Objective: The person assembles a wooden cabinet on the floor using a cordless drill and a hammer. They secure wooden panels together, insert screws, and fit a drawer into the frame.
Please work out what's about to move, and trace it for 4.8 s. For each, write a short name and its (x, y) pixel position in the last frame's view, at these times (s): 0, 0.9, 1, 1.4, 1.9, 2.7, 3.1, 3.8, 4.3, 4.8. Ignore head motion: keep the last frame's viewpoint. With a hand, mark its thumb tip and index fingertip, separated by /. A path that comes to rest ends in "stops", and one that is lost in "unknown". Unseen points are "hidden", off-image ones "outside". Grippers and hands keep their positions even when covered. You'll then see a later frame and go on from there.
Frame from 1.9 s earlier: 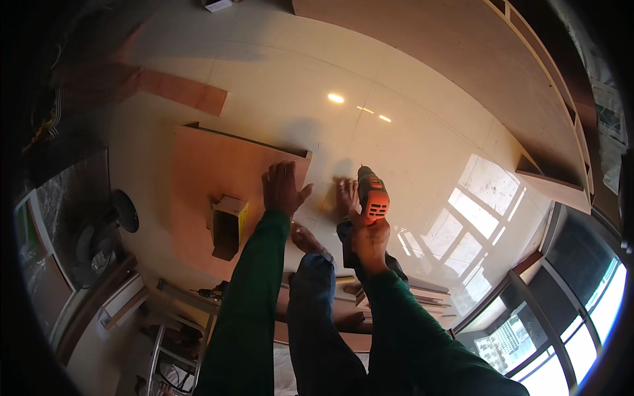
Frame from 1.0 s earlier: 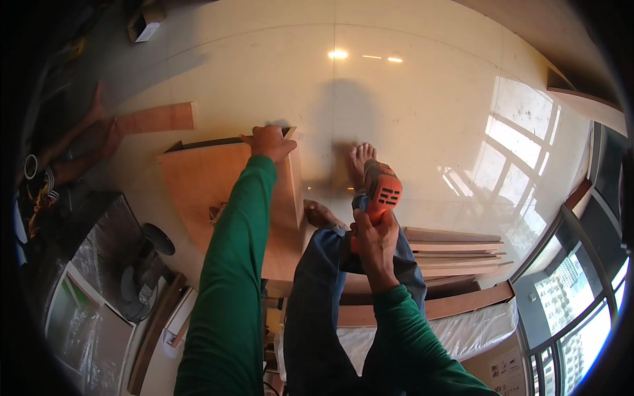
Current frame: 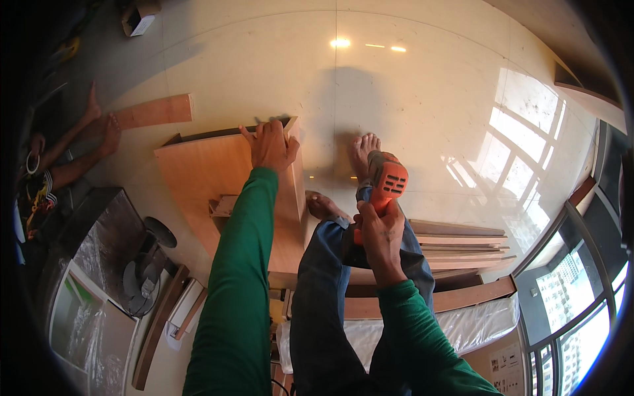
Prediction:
orange and black cordless drill: (387, 179) (388, 178) (387, 178) (387, 179) (379, 189) (419, 175) (405, 167) (402, 157) (401, 166) (353, 181)
left hand: (290, 138)/(277, 131) (291, 136)/(281, 133) (290, 136)/(280, 132) (300, 173)/(290, 171) (307, 199)/(269, 192) (353, 161)/(337, 132) (278, 138)/(267, 126) (295, 142)/(290, 133) (266, 154)/(256, 144) (281, 143)/(271, 129)
right hand: (363, 203)/(368, 205) (363, 204)/(367, 207) (363, 203)/(367, 205) (364, 206)/(369, 207) (356, 215)/(363, 214) (391, 200)/(395, 199) (378, 194)/(384, 194) (376, 185)/(379, 186) (372, 192)/(377, 192) (339, 208)/(347, 206)

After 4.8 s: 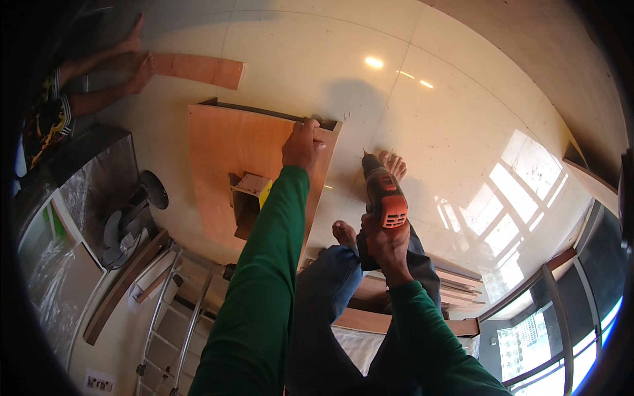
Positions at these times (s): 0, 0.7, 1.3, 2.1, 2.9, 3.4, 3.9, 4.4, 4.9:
orange and black cordless drill: (385, 197) (344, 198) (362, 194) (404, 201) (409, 186) (422, 183) (423, 182) (419, 180) (413, 179)
left hand: (319, 144)/(315, 128) (317, 147)/(306, 135) (336, 142)/(324, 128) (323, 144)/(318, 136) (326, 142)/(316, 135) (324, 143)/(315, 136) (327, 141)/(316, 134) (329, 150)/(318, 134) (333, 140)/(323, 129)
right hand: (368, 217)/(372, 217) (333, 215)/(344, 203) (345, 209)/(355, 211) (379, 208)/(382, 211) (386, 197)/(387, 205) (399, 195)/(396, 203) (399, 194)/(394, 201) (394, 201)/(395, 208) (387, 197)/(389, 203)

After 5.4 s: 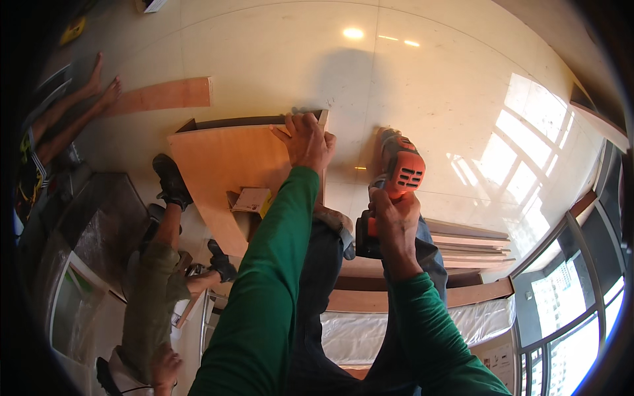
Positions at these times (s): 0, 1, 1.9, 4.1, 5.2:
orange and black cordless drill: (401, 165) (397, 165) (412, 163) (334, 194) (325, 195)
left hand: (323, 133)/(311, 122) (317, 134)/(305, 130) (317, 132)/(307, 130) (313, 179)/(304, 150) (341, 228)/(310, 166)
right hand: (378, 192)/(383, 196) (381, 195)/(386, 191) (394, 192)/(396, 192) (327, 215)/(338, 195) (319, 221)/(333, 203)

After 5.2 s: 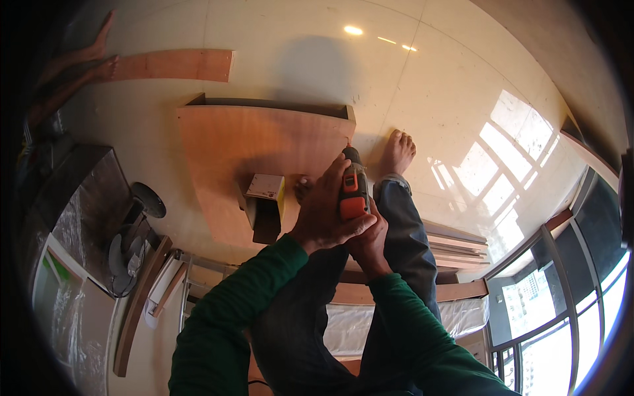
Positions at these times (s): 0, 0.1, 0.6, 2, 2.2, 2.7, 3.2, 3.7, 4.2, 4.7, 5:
orange and black cordless drill: (354, 189) (353, 189) (356, 189) (360, 179) (355, 179) (351, 181) (353, 177) (353, 175) (355, 174) (354, 179) (368, 201)
right hand: (341, 213)/(355, 198) (341, 212)/(354, 197) (342, 211)/(353, 198) (340, 207)/(351, 200) (337, 207)/(349, 201) (335, 205)/(348, 199) (335, 202)/(350, 197) (336, 199)/(349, 195) (340, 197)/(352, 194) (341, 202)/(353, 198) (356, 222)/(368, 208)

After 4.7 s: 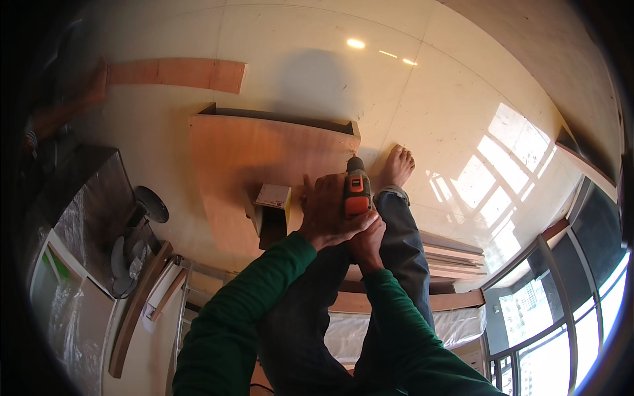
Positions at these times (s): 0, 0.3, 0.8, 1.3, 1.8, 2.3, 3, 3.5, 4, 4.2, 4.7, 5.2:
orange and black cordless drill: (358, 191) (370, 211) (206, 198) (207, 203) (214, 206) stops
black and yellow cordless drill: hidden (258, 275) (258, 275) (265, 271) (250, 282) (228, 339) (409, 207) (386, 213) (398, 215) (393, 217) (370, 231) (365, 217)
small dark screw: hidden hidden hidden hidden hidden hidden hidden hidden (362, 142) (358, 146) (353, 167) (355, 158)
left hand: (372, 217)/(349, 177) (348, 230)/(330, 192) (252, 261)/(258, 256) (265, 265)/(273, 272) (249, 279)/(251, 288) (242, 350)/(229, 337) (281, 210)/(282, 208) (299, 219)/(301, 203) (348, 135)/(353, 132) (347, 134)/(351, 131) (345, 154)/(355, 160) (354, 156)/(360, 159)
right hand: (345, 213)/(355, 208) (358, 231)/(370, 218) (245, 186)/(234, 172) (234, 185)/(221, 173) (281, 169)/(247, 136) (276, 342)/(237, 315) (391, 230)/(399, 219) (373, 238)/(379, 221) (381, 236)/(390, 222) (378, 238)/(386, 223) (366, 250)/(375, 230) (360, 238)/(369, 220)

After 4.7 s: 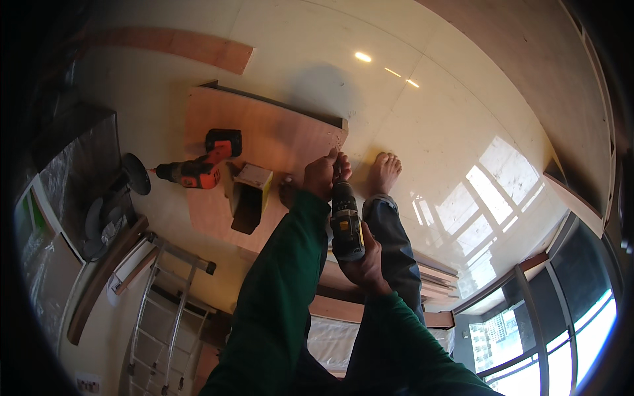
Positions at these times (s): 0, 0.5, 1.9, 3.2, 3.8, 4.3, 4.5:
black and yellow cordless drill: (346, 223) (341, 207) (328, 196) (332, 194) (341, 186) stops
small dark screw: (339, 161) (343, 154) (336, 156) (344, 148) stops
left hand: (333, 147)/(342, 155) (342, 152)/(347, 156) (338, 149)/(343, 157) (324, 150)/(326, 154) (353, 198)/(347, 194) (351, 196)/(345, 192) (351, 193)/(344, 188)
right hand: (340, 241)/(351, 222) (335, 228)/(346, 211) (311, 214)/(326, 210) (311, 211)/(325, 209) (318, 209)/(339, 202) (314, 209)/(339, 200) (314, 206)/(334, 200)

